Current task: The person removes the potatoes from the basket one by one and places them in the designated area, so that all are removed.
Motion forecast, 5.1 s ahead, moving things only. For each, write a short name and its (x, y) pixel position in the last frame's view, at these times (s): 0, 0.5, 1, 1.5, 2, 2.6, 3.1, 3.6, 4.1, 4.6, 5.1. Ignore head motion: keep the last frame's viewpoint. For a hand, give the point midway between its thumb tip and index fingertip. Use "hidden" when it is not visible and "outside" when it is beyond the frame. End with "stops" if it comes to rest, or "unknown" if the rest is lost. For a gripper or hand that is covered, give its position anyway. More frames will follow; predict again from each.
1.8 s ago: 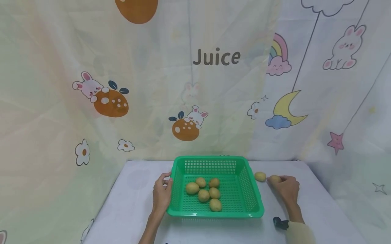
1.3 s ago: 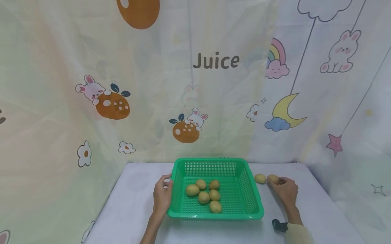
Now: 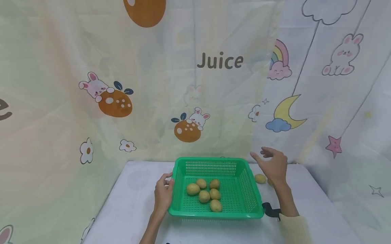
small brownish-yellow potato: (215, 184) (215, 184) (215, 184) (215, 184) (214, 184) (214, 184) (214, 184) (214, 184) (215, 183) (214, 179) (214, 172)
right hand: (259, 151) (226, 156) (219, 170) (219, 178) (216, 183) (217, 184) (217, 184) (218, 186) (219, 184) (214, 181) (214, 173)

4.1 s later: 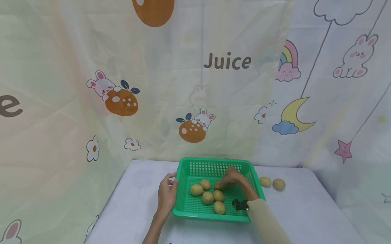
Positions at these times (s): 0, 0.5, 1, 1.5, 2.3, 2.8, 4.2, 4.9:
small brownish-yellow potato: (219, 185) (219, 180) (218, 174) (220, 168) (227, 165) (234, 168) (253, 172) (260, 174)
right hand: (223, 186) (218, 182) (219, 175) (221, 170) (229, 166) (235, 168) (255, 173) (262, 174)

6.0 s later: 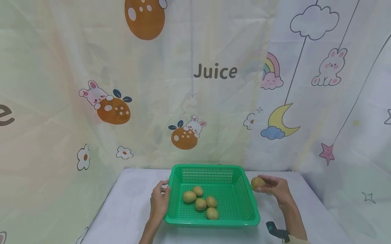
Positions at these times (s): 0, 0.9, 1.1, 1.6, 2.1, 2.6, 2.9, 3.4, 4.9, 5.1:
small brownish-yellow potato: (258, 183) (261, 189) (261, 190) (261, 192) (261, 194) (261, 196) stops
right hand: (260, 184) (264, 191) (264, 192) (264, 194) (264, 196) stops

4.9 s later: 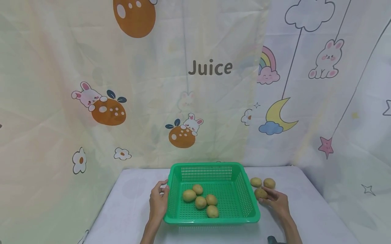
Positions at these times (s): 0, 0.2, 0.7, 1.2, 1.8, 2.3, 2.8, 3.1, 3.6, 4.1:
right hand: (263, 194) (263, 194) (264, 194) (264, 195) (264, 195) (265, 193) (272, 185) (272, 178) (265, 172) (253, 169)

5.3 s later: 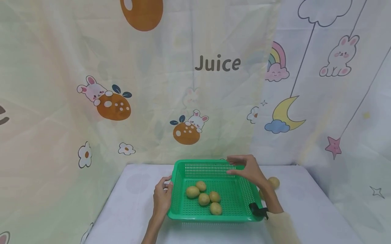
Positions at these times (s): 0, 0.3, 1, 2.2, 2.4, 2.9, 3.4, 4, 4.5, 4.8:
right hand: (229, 166) (225, 167) (219, 174) (217, 182) (217, 184) (217, 192) (216, 197) stops

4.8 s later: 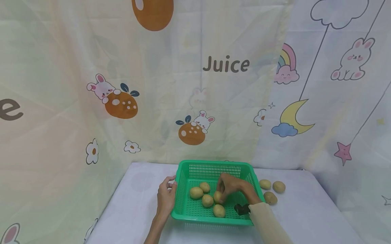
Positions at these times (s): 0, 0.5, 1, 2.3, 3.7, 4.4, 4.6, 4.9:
small yellow potato: (219, 197) (218, 189) (218, 181) (233, 180) (248, 180) (257, 181) (261, 182) (264, 183)
right hand: (220, 200) (219, 192) (218, 184) (234, 182) (250, 182) (259, 183) (262, 183) (266, 184)

